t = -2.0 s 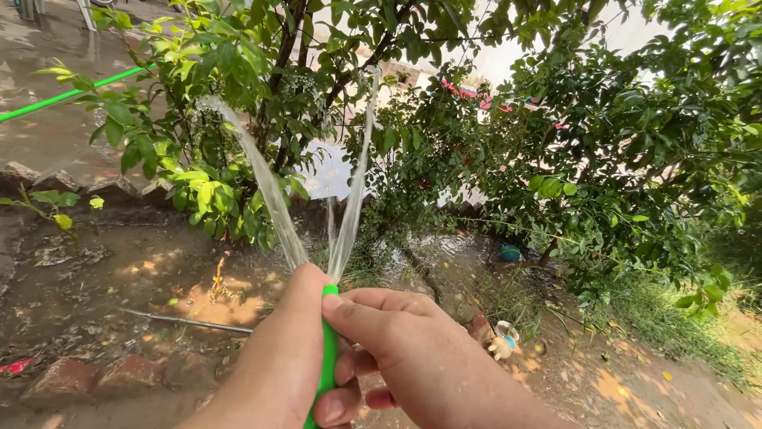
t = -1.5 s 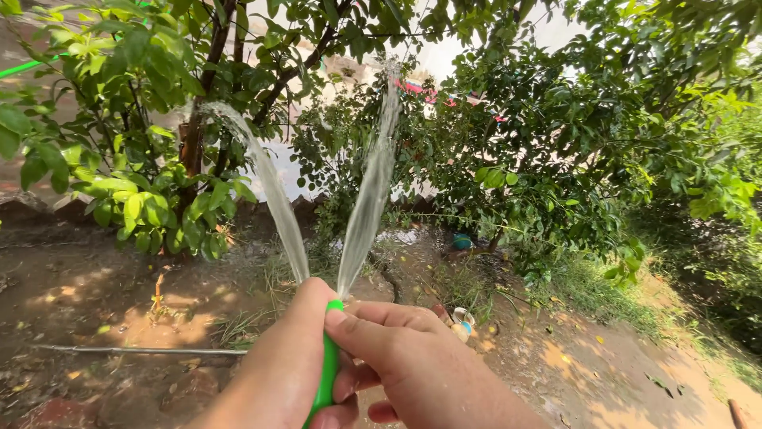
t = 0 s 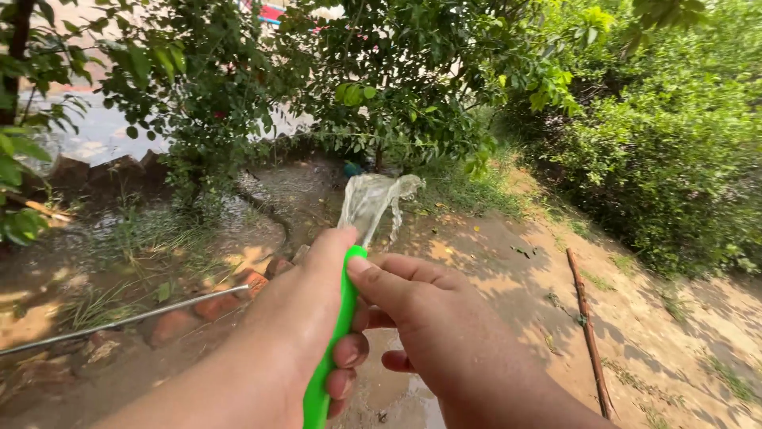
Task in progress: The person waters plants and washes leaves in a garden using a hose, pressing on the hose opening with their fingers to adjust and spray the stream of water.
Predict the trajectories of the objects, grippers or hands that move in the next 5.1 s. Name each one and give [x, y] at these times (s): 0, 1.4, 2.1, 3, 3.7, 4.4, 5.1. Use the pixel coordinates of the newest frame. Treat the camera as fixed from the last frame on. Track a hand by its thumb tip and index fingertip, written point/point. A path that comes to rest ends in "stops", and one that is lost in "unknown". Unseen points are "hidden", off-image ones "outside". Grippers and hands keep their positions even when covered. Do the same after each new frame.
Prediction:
green garden hose: [337, 334] outside outside hidden hidden hidden hidden
left hand: [352, 235]/[351, 320] [251, 346]/outside [372, 342]/[401, 417] unknown
right hand: [358, 264]/[342, 290] [263, 385]/[255, 417] [398, 383]/[394, 417] unknown

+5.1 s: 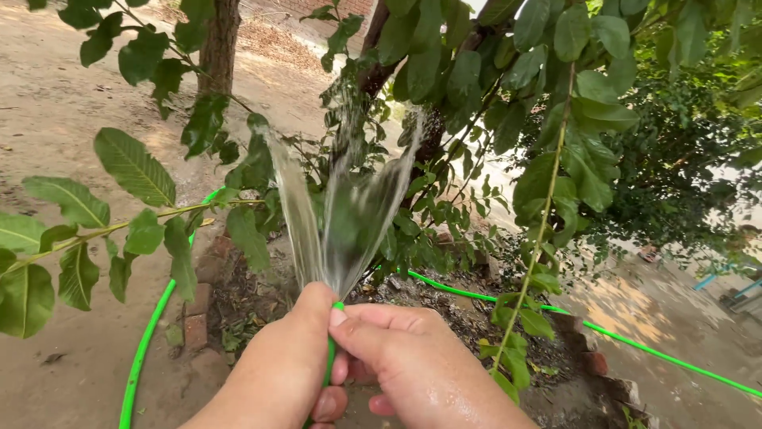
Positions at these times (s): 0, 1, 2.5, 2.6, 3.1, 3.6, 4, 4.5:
green garden hose: [330, 357] [432, 413] hidden hidden hidden hidden hidden hidden
left hand: [326, 288]/[329, 355] [423, 341]/[433, 407] unknown
right hand: [335, 318]/[321, 342] [442, 382]/[440, 423] unknown

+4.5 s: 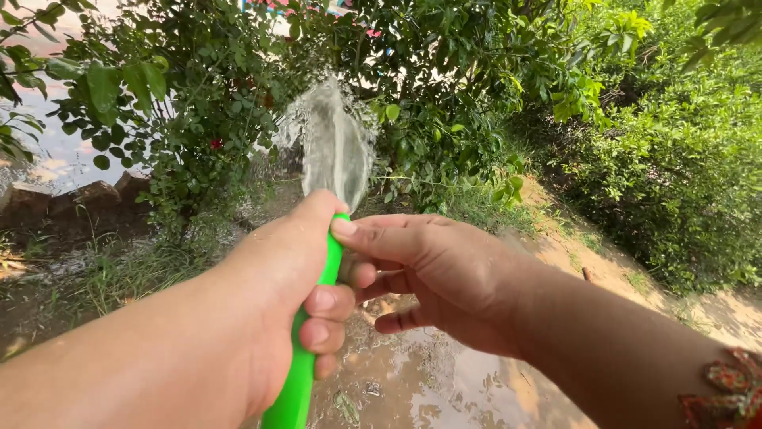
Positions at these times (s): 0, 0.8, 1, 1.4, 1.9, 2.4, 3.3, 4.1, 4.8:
green garden hose: [310, 322] [355, 372] [366, 391] [380, 363] [382, 369] [371, 377] [301, 323] [264, 315] [262, 335]
left hand: [331, 206]/[358, 281] [354, 220]/[400, 304] [375, 174]/[426, 278] [412, 223]/[431, 317] [410, 187]/[417, 313] [411, 225]/[414, 328] [323, 168]/[333, 290] [234, 173]/[281, 290] [265, 244]/[290, 302]
right hand: [344, 222]/[371, 267] [400, 193]/[436, 242] [399, 216]/[418, 270] [426, 246]/[437, 283] [421, 228]/[426, 297] [402, 257]/[398, 294] [322, 222]/[327, 260] [266, 219]/[262, 262] [254, 269]/[249, 307]

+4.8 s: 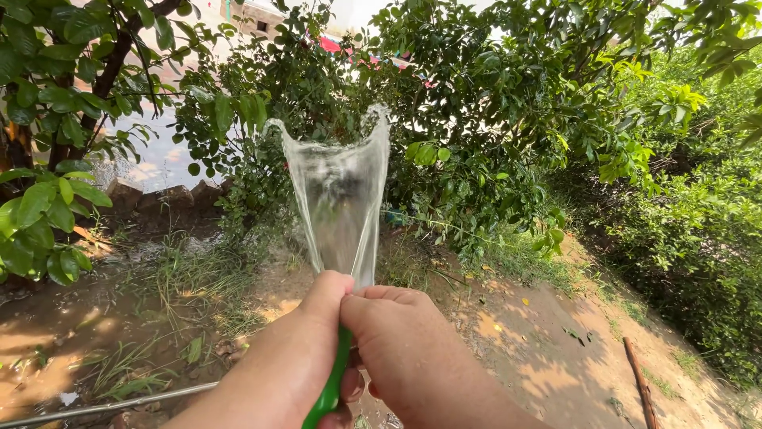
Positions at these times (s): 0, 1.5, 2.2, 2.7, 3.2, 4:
green garden hose: [338, 367] [311, 396] [317, 395] [320, 387] [334, 402] [333, 411]
left hand: [346, 282]/[362, 339] [310, 312]/[338, 363] [324, 317]/[345, 361] [322, 314]/[345, 354] [333, 327]/[359, 367] [331, 316]/[360, 363]
right hand: [342, 305]/[332, 339] [304, 340]/[302, 385] [315, 341]/[310, 383] [315, 329]/[306, 367] [330, 346]/[333, 374] [332, 327]/[335, 359]

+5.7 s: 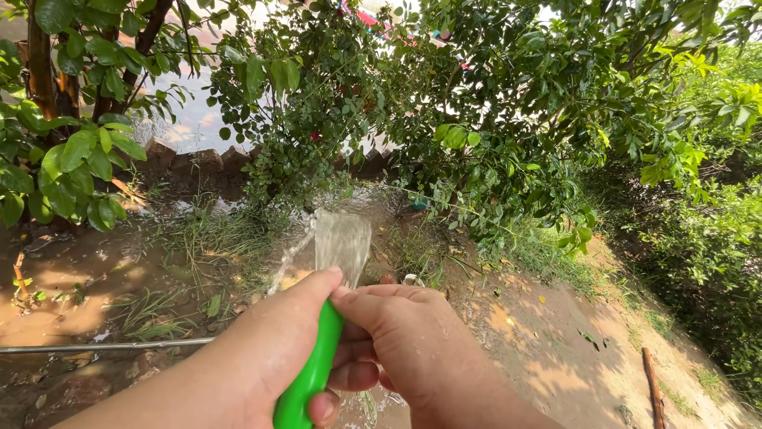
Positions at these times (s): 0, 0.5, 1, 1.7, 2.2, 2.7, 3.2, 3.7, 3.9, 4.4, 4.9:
green garden hose: [317, 360] [325, 356] [338, 358] [348, 339] [359, 304] [361, 265] [361, 261] [362, 264] [364, 264] [363, 267] [361, 276]
left hand: [337, 275]/[375, 318] [333, 261]/[359, 328] [342, 263]/[370, 329] [349, 260]/[369, 332] [361, 215]/[372, 303] [358, 191]/[374, 272] [358, 189]/[370, 275] [359, 195]/[372, 278] [359, 197]/[373, 278] [361, 194]/[374, 278] [359, 208]/[368, 287]
right hand: [338, 284]/[331, 319] [341, 285]/[335, 319] [347, 285]/[349, 326] [370, 324]/[364, 322] [374, 237]/[359, 273] [367, 209]/[356, 254] [365, 212]/[352, 252] [364, 212]/[354, 259] [365, 210]/[351, 256] [368, 208]/[360, 259] [364, 223]/[354, 270]

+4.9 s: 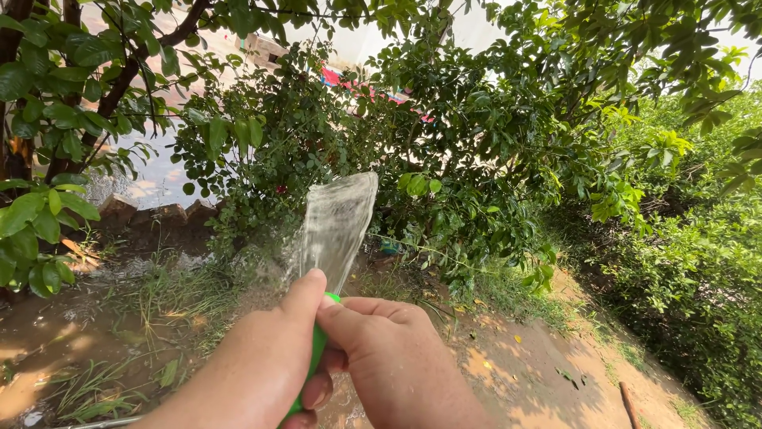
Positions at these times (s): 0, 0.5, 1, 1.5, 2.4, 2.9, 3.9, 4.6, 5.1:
green garden hose: [317, 353] [315, 359] [308, 361] [302, 364] [300, 369] [309, 365] [349, 391] outside outside
left hand: [316, 280]/[326, 361] [311, 284]/[326, 367] [305, 287]/[321, 367] [297, 288]/[315, 371] [293, 292]/[312, 375] [299, 290]/[317, 370] [356, 317]/[369, 410] outside outside
right hand: [317, 301]/[308, 349] [315, 308]/[305, 351] [307, 312]/[296, 357] [298, 316]/[288, 357] [295, 319]/[283, 362] [302, 318]/[294, 360] [359, 338]/[339, 371] outside outside

